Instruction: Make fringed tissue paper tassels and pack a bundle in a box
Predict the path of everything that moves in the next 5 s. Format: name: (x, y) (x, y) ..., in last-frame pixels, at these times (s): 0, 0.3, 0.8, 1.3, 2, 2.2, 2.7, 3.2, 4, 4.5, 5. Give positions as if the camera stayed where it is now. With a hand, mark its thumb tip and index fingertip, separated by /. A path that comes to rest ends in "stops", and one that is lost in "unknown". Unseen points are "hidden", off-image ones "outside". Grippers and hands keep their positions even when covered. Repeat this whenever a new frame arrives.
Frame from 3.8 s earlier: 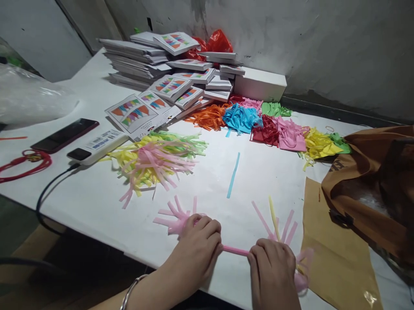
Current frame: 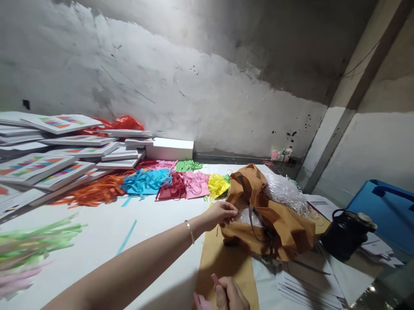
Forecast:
left hand: (240, 210)/(238, 214) (193, 263)/(193, 267) outside outside outside outside outside outside (162, 201)/(161, 199) (161, 200)/(160, 199) (165, 202)/(165, 201)

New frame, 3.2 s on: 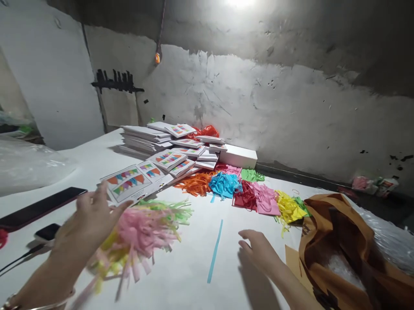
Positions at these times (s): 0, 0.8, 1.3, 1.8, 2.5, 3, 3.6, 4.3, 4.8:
left hand: (127, 194)/(111, 186) (238, 204)/(236, 201) (236, 202)/(235, 201) (240, 205)/(239, 204) (240, 203)/(239, 203) (239, 202)/(238, 202) (240, 206)/(239, 206) stops

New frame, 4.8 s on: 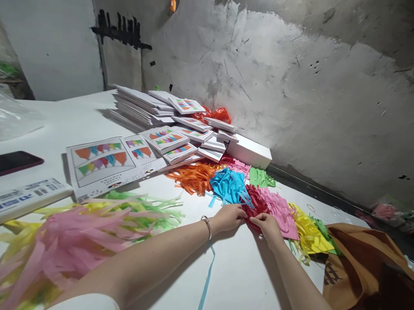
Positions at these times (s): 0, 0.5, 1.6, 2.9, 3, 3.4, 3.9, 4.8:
stack of red fringed tissue: (256, 205) (256, 203) (247, 167) (269, 204) stops
red fringed tissue sheets: hidden hidden (345, 251) outside outside hidden hidden outside
left hand: (246, 221)/(247, 220) (252, 224)/(255, 222) (245, 144)/(245, 146) outside/(335, 309) outside unknown
right hand: (250, 215)/(252, 217) (260, 212)/(262, 219) (360, 264)/(374, 265) outside outside unknown

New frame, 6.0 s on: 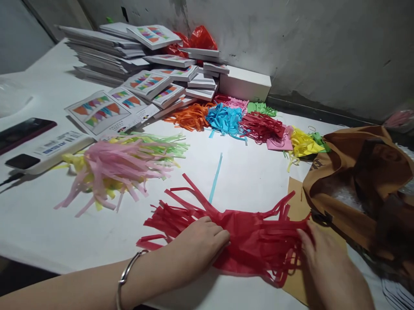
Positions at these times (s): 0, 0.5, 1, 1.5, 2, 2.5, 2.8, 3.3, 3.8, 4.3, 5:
red fringed tissue sheets: (241, 241) (238, 243) (238, 238) (234, 248) (235, 246) (230, 245) stops
red tissue paper tassel: hidden hidden (240, 225) (239, 227) (239, 226) (232, 224) (238, 223) (238, 226) (243, 222) (238, 220) (240, 222)
left hand: (215, 244)/(220, 255) (218, 236)/(218, 247) (220, 216)/(214, 226) (230, 227)/(230, 230) (218, 223)/(215, 230) (223, 216)/(215, 223) (228, 219)/(226, 222) (223, 223)/(220, 228) (226, 219)/(224, 222) (233, 220)/(228, 224) (226, 218)/(225, 220)
right hand: (302, 237)/(304, 225) (258, 238)/(250, 245) (256, 219)/(255, 223) (249, 235)/(240, 232) (256, 227)/(253, 237) (247, 226)/(241, 231) (243, 226)/(239, 232) (257, 233)/(247, 234) (257, 220)/(257, 227) (244, 226)/(237, 233) (252, 219)/(253, 227)

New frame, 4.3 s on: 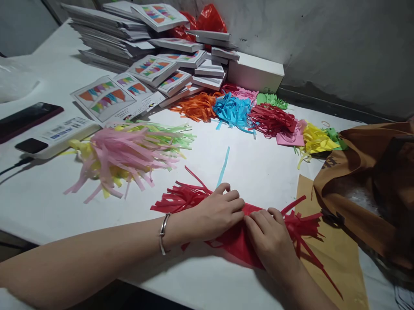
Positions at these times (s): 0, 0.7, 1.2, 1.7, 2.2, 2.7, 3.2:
red fringed tissue sheets: (239, 244) (239, 244) (239, 244) (239, 244) (239, 244) (239, 244) (266, 235)
red tissue paper tassel: (245, 215) (247, 217) (249, 218) (248, 218) (250, 216) (250, 208) outside
left hand: (239, 215)/(234, 219) (232, 213)/(231, 215) (237, 213)/(236, 217) (234, 211)/(231, 217) (237, 207)/(235, 212) (248, 212)/(241, 217) (240, 226)/(255, 209)
right hand: (252, 222)/(243, 228) (258, 215)/(259, 223) (259, 218)/(256, 223) (264, 222)/(256, 225) (260, 214)/(262, 223) (256, 215)/(248, 221) outside

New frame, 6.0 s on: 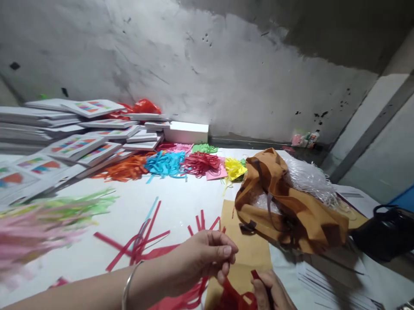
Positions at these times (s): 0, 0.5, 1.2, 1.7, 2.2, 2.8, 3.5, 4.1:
left hand: (237, 253)/(234, 254) (165, 307)/outside outside outside outside outside outside outside

